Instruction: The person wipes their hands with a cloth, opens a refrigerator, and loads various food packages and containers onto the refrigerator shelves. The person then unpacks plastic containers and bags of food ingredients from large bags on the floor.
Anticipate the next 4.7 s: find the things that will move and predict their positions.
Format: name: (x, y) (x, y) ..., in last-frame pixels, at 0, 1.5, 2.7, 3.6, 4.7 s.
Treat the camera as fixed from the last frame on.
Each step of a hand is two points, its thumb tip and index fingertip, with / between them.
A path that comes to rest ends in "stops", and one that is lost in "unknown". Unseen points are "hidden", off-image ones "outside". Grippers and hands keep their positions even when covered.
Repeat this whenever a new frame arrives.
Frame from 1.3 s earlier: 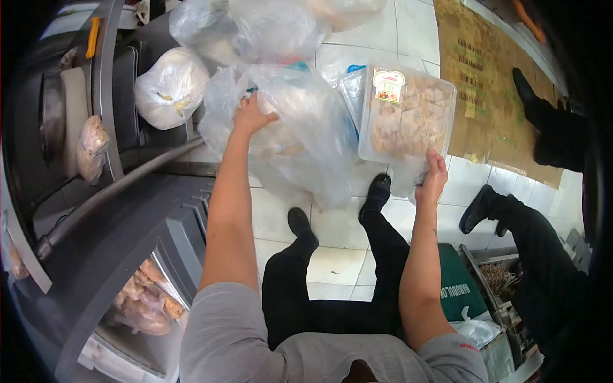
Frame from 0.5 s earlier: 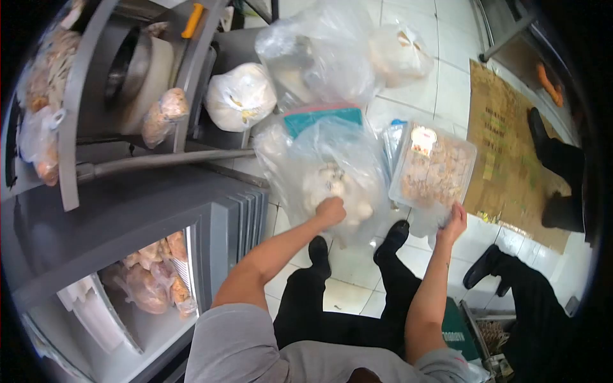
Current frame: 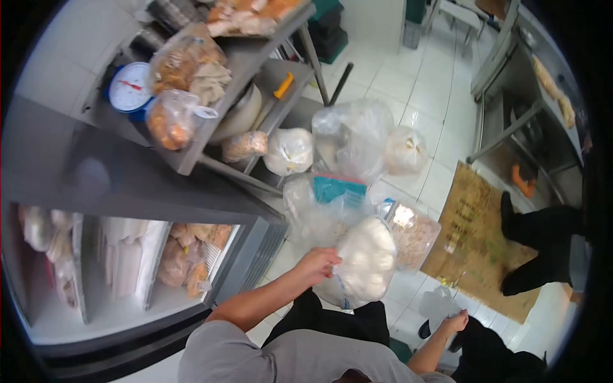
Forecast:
small empty clear plastic bag: (439, 306) (436, 367) outside hidden hidden
large clear plastic bag: (316, 215) (316, 215) (316, 215) (327, 226) (325, 219)
clear bag of round white food: (364, 260) (146, 48) (146, 48) hidden hidden
left hand: (341, 260)/(336, 260) (272, 74)/(272, 50) (289, 266)/(295, 263) (324, 232)/(324, 230) (313, 200)/(311, 201)
right hand: (466, 310)/(466, 310) outside (375, 338)/(377, 334) (346, 233)/(350, 230) (342, 240)/(344, 240)

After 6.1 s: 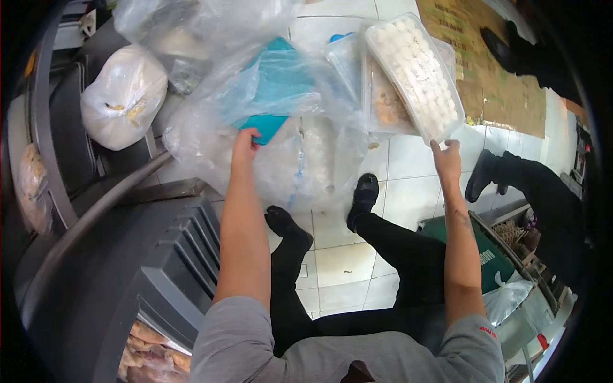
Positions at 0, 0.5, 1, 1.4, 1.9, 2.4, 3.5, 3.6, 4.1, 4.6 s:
large clear plastic bag: (268, 134) (264, 122) (246, 137) (260, 136) (258, 138) (254, 145) (243, 219) (237, 234) (349, 381) hidden
clear container of white balls: (415, 77) (432, 127) (432, 127) (432, 127) (432, 127) (432, 127) (432, 127) (432, 127) hidden hidden
container with teal lid: (268, 88) (242, 206) (434, 77) (421, 72) stops
plastic-wrapped white food block: (316, 148) (316, 148) (316, 148) (316, 148) (316, 148) (243, 154) hidden hidden hidden hidden
left hand: (256, 131)/(251, 131) (211, 261)/(209, 250) (383, 92)/(385, 81) (310, 119)/(311, 121) (201, 134)/(200, 135) (221, 136)/(214, 136) unknown
right hand: (429, 143)/(438, 136) (358, 134)/(361, 113) (348, 137)/(356, 136) (347, 121)/(344, 123) (309, 150)/(314, 111) (295, 162)/(295, 158) (422, 217)/(414, 187) (422, 233)/(416, 200) (488, 341)/(498, 320) unknown

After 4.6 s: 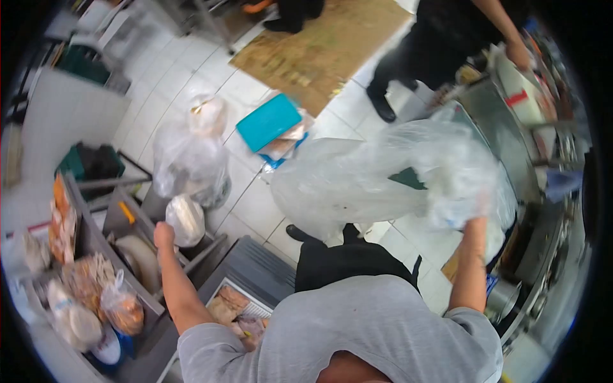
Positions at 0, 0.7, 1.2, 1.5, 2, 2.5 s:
large clear plastic bag: (393, 177) (535, 224) (551, 223) (526, 210) (488, 215) (505, 211)
plastic-wrapped white food block: (186, 220) (318, 196) (352, 184) (377, 188) (368, 185) (392, 204)
left hand: (165, 223)/(166, 226) (260, 182)/(254, 183) (283, 172)/(276, 173) (298, 182)/(294, 184) (290, 197)/(285, 198) (318, 198)/(318, 197)

